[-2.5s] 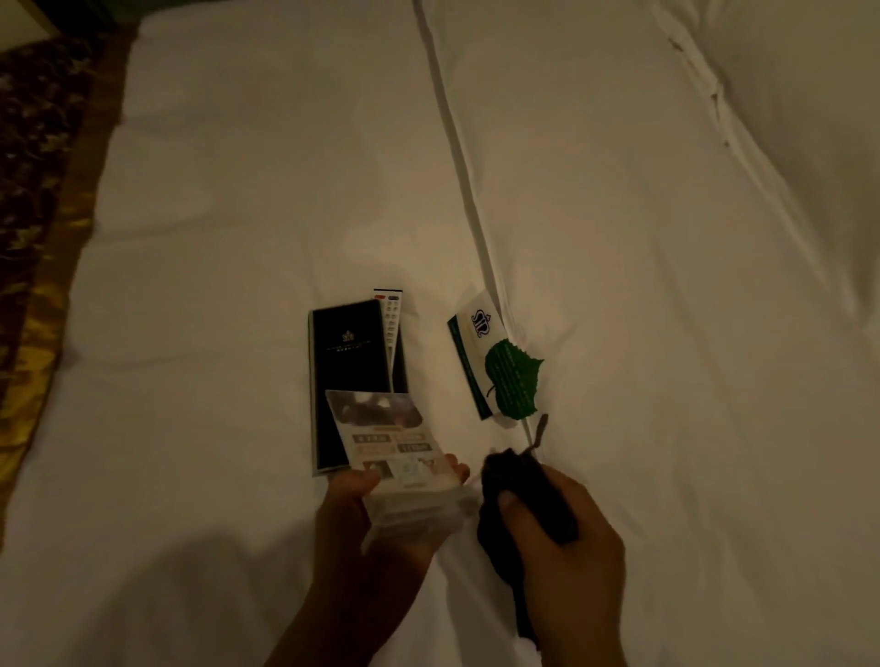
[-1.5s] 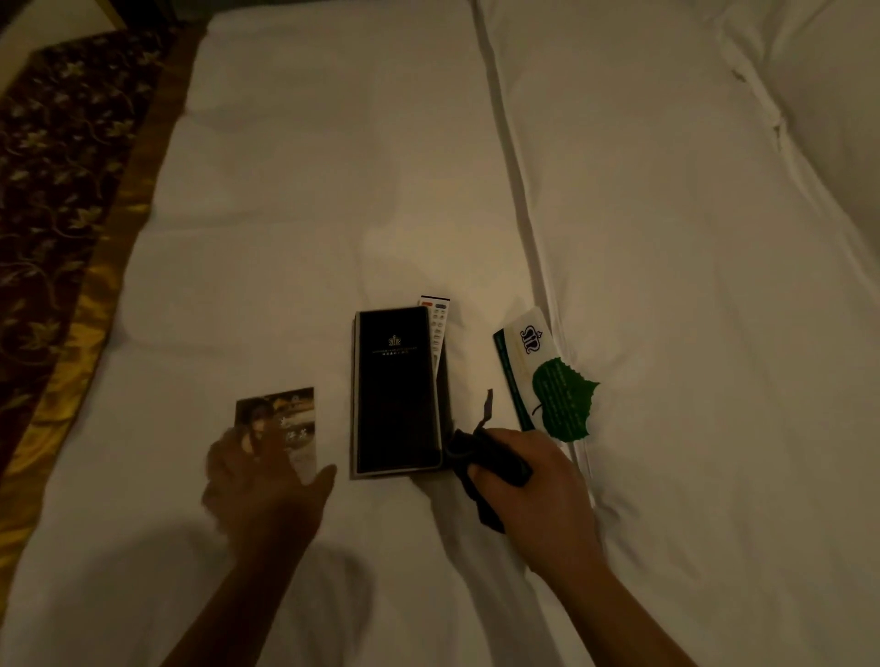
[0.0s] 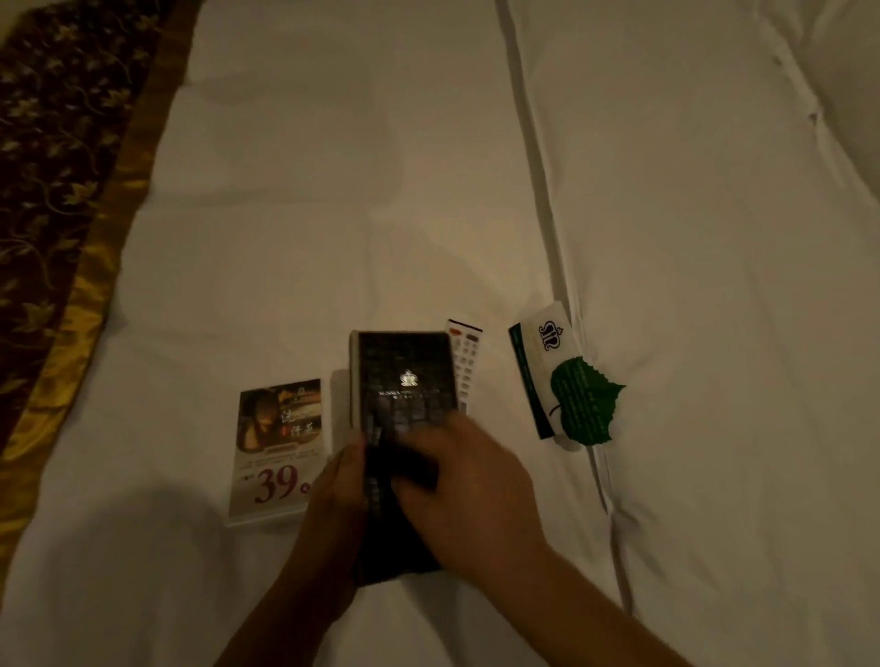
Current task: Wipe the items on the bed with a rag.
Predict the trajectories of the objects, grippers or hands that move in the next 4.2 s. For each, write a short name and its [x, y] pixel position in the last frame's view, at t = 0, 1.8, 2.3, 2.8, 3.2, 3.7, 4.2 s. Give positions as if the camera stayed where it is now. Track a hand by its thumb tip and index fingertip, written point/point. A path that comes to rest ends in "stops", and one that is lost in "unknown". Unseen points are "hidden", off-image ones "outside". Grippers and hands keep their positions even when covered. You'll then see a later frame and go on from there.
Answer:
black leather folder: [404, 447] hidden [430, 442] [422, 431] [477, 441] stops
white card with green leaf: [561, 378] [561, 378] [561, 378] [561, 378] [559, 370] [545, 414] [606, 449]
dark rag: [403, 465] [497, 390] [488, 473] [588, 468] [629, 464] [643, 465] [520, 441]
white remote control: [465, 338] hidden [406, 338] [395, 328] stops
right hand: [390, 474]/[383, 436] [484, 387]/[479, 371] [468, 469]/[464, 434] [563, 459]/[569, 426] [601, 452]/[614, 421] [621, 455]/[642, 423] [513, 440]/[509, 400]

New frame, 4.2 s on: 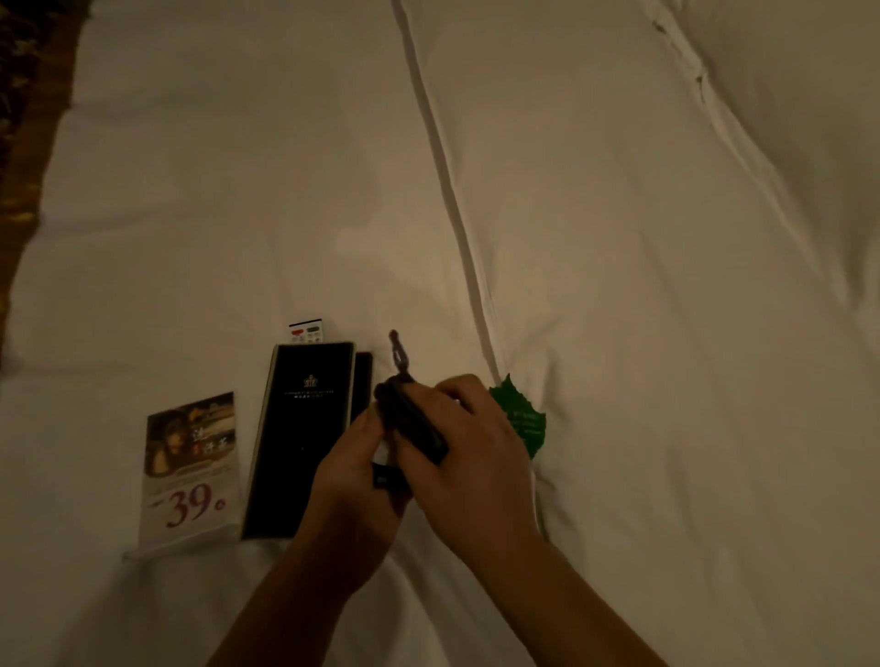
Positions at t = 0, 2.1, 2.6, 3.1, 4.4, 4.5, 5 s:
white card with green leaf: [502, 419] hidden hidden [416, 472] outside outside hidden
dark rag: [410, 424] [447, 521] [442, 562] [475, 496] outside outside hidden
right hand: [401, 423]/[396, 385] [428, 507]/[425, 489] [413, 564]/[415, 534] [458, 473]/[452, 457] outside outside unknown

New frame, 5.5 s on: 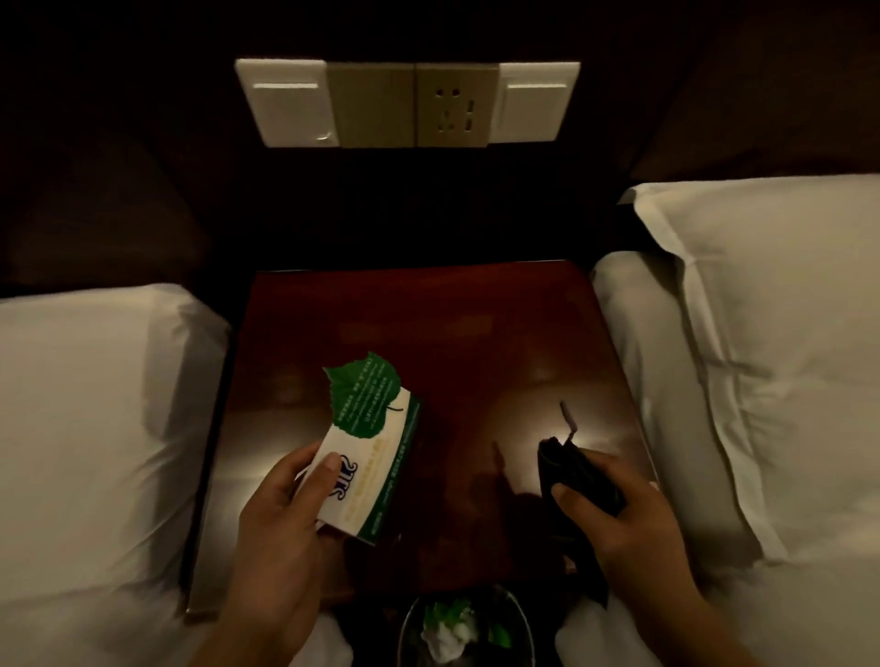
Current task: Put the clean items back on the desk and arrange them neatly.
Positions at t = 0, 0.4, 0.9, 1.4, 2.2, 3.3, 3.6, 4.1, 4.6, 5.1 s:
white card with green leaf: [366, 451] [384, 427] [416, 390] [436, 389] stops
dark rag: [577, 492] [632, 499] [597, 512] [603, 514] [617, 516] stops
left hand: [334, 465]/[338, 443] [356, 437]/[363, 418] [414, 408]/[404, 389] [419, 407]/[414, 396] [299, 541]/[255, 493] outside unknown
right hand: [555, 491]/[557, 458] [612, 514]/[613, 463] [569, 534]/[584, 489] [584, 522]/[590, 483] [422, 526]/[412, 465] outside unknown

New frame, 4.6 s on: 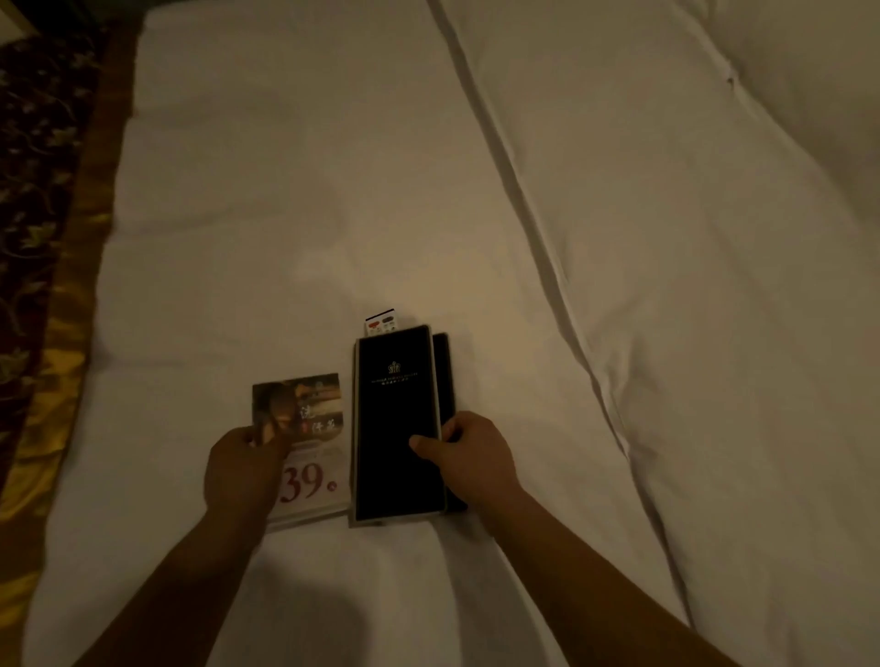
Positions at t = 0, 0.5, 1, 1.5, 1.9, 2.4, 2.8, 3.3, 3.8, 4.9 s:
acrylic sign with 39 advert: [303, 448] [373, 445] [638, 500] outside outside outside outside outside outside outside
black leather folder: [397, 424] [521, 470] [843, 602] outside outside outside outside stops
white remote control: [380, 323] [476, 351] [829, 416] outside outside outside outside stops
left hand: [293, 421]/[286, 444] [357, 408]/[346, 413] [634, 457]/[631, 461] outside outside outside outside outside outside outside
right hand: [411, 434]/[445, 444] [550, 469]/[590, 495] outside outside outside outside outside outside outside outside

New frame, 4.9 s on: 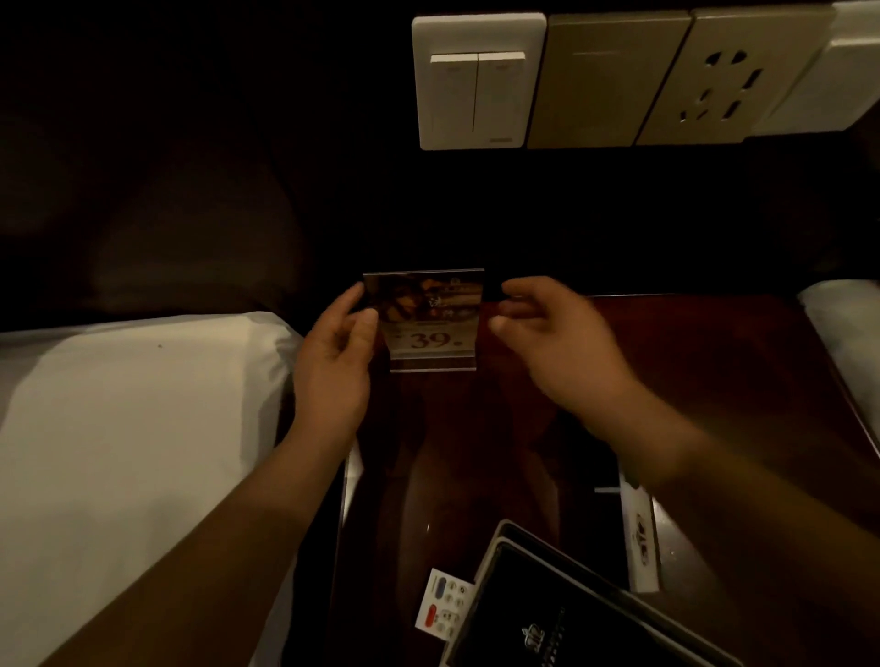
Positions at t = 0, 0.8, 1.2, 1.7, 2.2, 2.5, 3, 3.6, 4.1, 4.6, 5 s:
black leather folder: [571, 622] [571, 622] [571, 622] [571, 622] [571, 622] [571, 622] [571, 622] [571, 622] outside outside outside
white card with green leaf: [638, 523] [645, 468] [639, 465] [591, 364] [572, 333] [567, 330] stops
white remote control: [444, 605] [444, 605] hidden hidden hidden hidden hidden hidden [449, 586] [496, 487] [495, 503]
left hand: [367, 313]/[369, 287] [588, 479]/[575, 436] [555, 445]/[563, 431] [527, 407]/[513, 358] [514, 386]/[492, 341] [515, 385]/[499, 338] [523, 382]/[500, 333] [474, 535]/[466, 500] outside/[513, 642] outside/[479, 607] outside/[481, 627]
right hand: [499, 317]/[504, 280] [687, 430]/[690, 423] [705, 455]/[712, 426] [646, 356]/[660, 337] [626, 319]/[635, 297] [622, 316]/[628, 296] [618, 313]/[626, 290] [670, 424]/[675, 397] outside/[645, 666] outside/[557, 651] [576, 606]/[569, 549]

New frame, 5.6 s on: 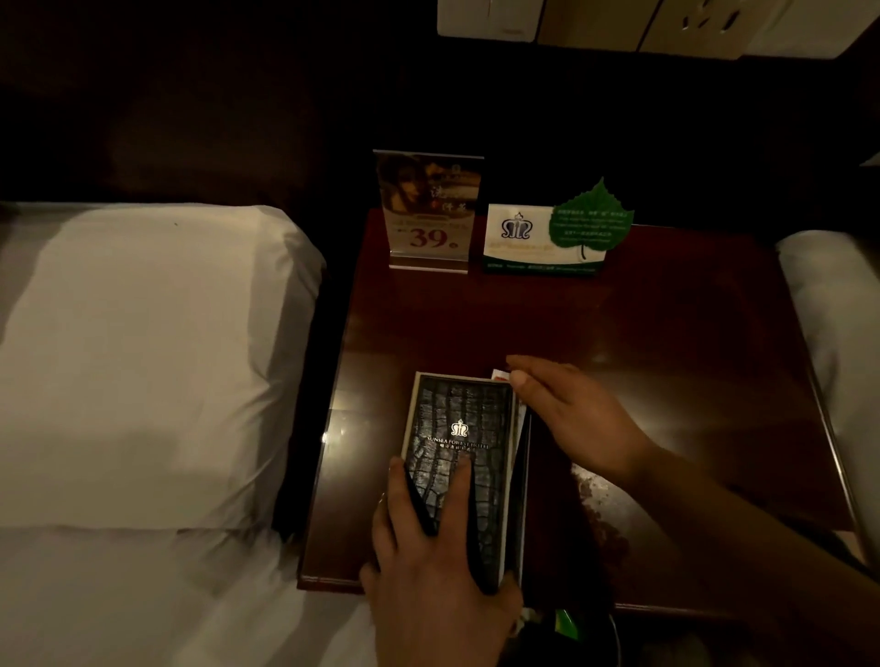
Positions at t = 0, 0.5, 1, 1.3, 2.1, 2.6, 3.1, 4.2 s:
black leather folder: [463, 481] [466, 486] [444, 478] [418, 456] [414, 465] [414, 466] [426, 453] [422, 447]
white remote control: [502, 377] [485, 375] [464, 356] [421, 336] [405, 340] [419, 341] [428, 332] [421, 327]
left hand: [529, 576]/[465, 456] [549, 604]/[476, 469] [439, 517]/[394, 437] [403, 486]/[365, 426] [385, 371]/[378, 341] [415, 356]/[395, 322] [424, 476]/[369, 391] [396, 475]/[363, 405]
right hand: [516, 373]/[504, 356] [547, 373]/[534, 349] [469, 487]/[485, 440] [437, 477]/[453, 460] [463, 474]/[473, 445] [455, 480]/[463, 443] [447, 482]/[472, 423] [460, 480]/[466, 430]

